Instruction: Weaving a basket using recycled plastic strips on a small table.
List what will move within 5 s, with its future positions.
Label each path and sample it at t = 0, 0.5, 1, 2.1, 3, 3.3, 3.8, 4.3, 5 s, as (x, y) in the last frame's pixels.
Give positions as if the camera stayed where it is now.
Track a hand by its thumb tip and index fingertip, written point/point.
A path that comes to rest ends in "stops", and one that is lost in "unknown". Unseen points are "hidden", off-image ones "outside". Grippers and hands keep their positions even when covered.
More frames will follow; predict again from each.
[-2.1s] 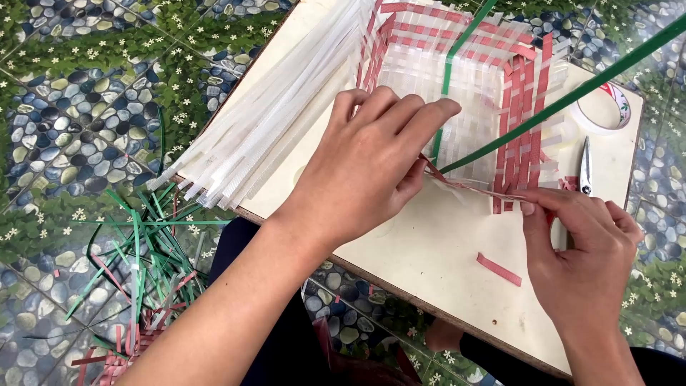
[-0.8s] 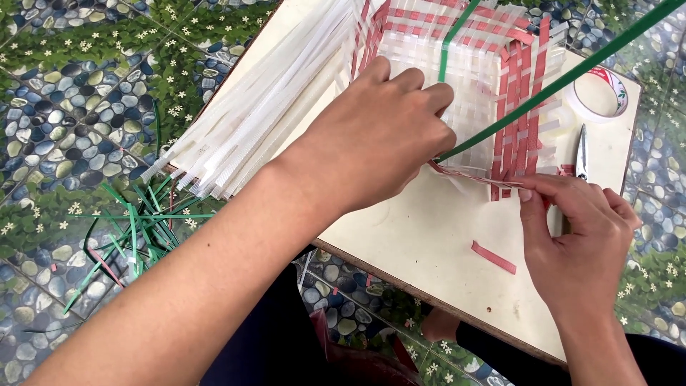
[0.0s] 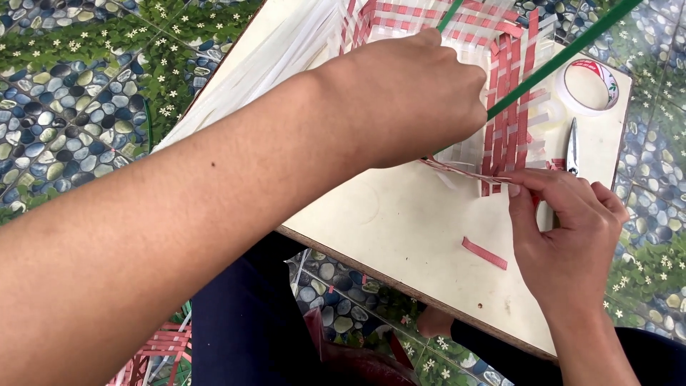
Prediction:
red and white woven basket: (456, 48) (447, 46) (454, 47) (458, 78) (455, 85) (458, 79) (462, 41) (454, 23) (458, 23)
long red plastic weaving strip: (437, 165) (457, 172) (471, 174) (458, 174) (432, 166) (430, 163) (432, 170) (431, 164) (426, 164)
left hand: (408, 102)/(425, 124) (413, 129)/(432, 150) (411, 137)/(421, 159) (426, 135)/(415, 154) (379, 113)/(411, 141) (378, 99)/(405, 120) (418, 90)/(407, 124) (394, 95)/(424, 114) (375, 103)/(403, 121)

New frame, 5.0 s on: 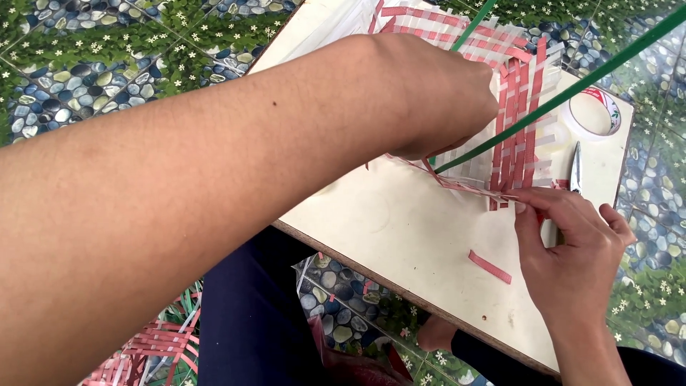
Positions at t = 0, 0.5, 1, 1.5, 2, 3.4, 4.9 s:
red and white woven basket: (477, 51) (478, 51) (473, 48) (470, 57) (475, 56) (470, 100) (452, 108)
left hand: (396, 121)/(420, 138) (414, 117)/(440, 130) (428, 130)/(451, 135) (421, 147)/(443, 146) (407, 130)/(419, 157) (392, 125)/(421, 163) (412, 166)/(418, 175)

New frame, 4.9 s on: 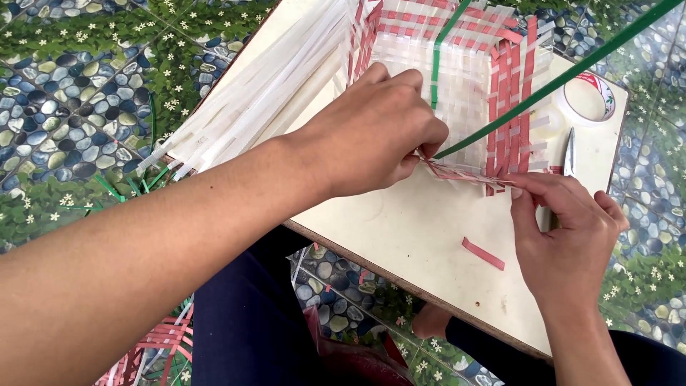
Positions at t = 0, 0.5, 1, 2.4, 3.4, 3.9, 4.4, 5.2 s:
red and white woven basket: (445, 91) (442, 91) (445, 94) (461, 84) (469, 86) (470, 84) (470, 81) (452, 88)
long red plastic weaving strip: (437, 173) (437, 170) (438, 171) (443, 169) (461, 171) (451, 166) (449, 162) (441, 160)
left hand: (404, 151)/(410, 160) (421, 160)/(421, 161) (409, 153)/(416, 163) (400, 116)/(408, 144) (418, 134)/(427, 152) (390, 135)/(427, 132) (405, 128)/(420, 137) (405, 129)/(415, 133)

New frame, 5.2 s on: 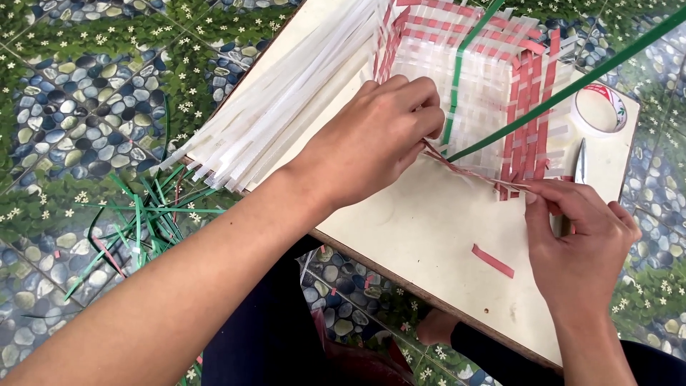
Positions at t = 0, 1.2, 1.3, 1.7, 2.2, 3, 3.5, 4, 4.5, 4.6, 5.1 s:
left hand: (415, 135)/(426, 140) (412, 120)/(399, 139) (407, 130)/(406, 137) (416, 132)/(403, 130) (422, 139)/(407, 124) (414, 132)/(403, 126) (405, 127)/(407, 129) (403, 130)/(404, 128) (406, 152)/(416, 120) (414, 162)/(415, 120) (408, 130)/(420, 118)

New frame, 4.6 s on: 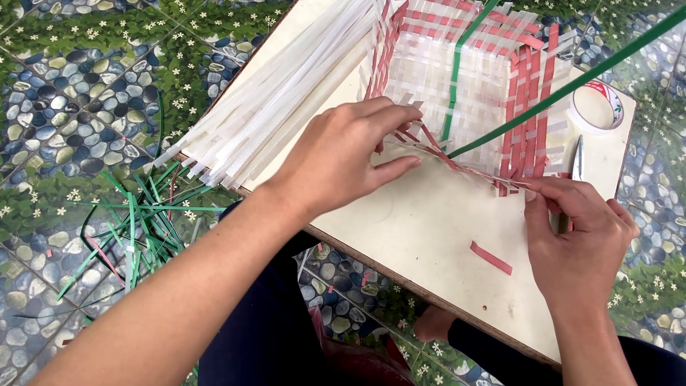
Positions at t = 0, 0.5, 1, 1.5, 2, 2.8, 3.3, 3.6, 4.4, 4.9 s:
left hand: (415, 162)/(416, 119) (409, 130)/(422, 118) (390, 118)/(403, 133) (390, 123)/(386, 134) (404, 143)/(424, 136) (419, 129)/(420, 135) (405, 120)/(408, 136) (401, 115)/(401, 133) (415, 117)/(413, 115) (422, 122)/(414, 115)

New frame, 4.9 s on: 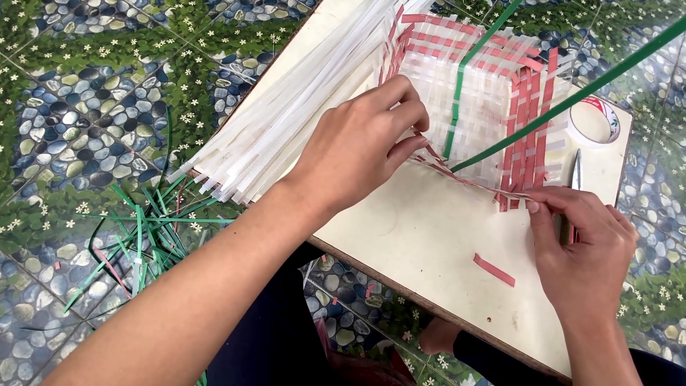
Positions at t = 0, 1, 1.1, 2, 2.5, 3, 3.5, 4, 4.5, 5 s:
left hand: (422, 138)/(414, 132) (408, 138)/(419, 133) (410, 140)/(420, 135) (403, 149)/(418, 145) (392, 133)/(413, 141) (405, 143)/(420, 147) (405, 142)/(419, 143) (379, 138)/(402, 139) (406, 141)/(404, 146) (400, 139)/(404, 140)
right hand: (537, 201)/(527, 204) (535, 201)/(527, 202) (537, 203)/(527, 204) (536, 202)/(528, 203) (541, 202)/(533, 205) (541, 203)/(534, 204) (542, 202)/(533, 204) (542, 202)/(533, 199) (541, 201)/(540, 195) (554, 198)/(547, 191)

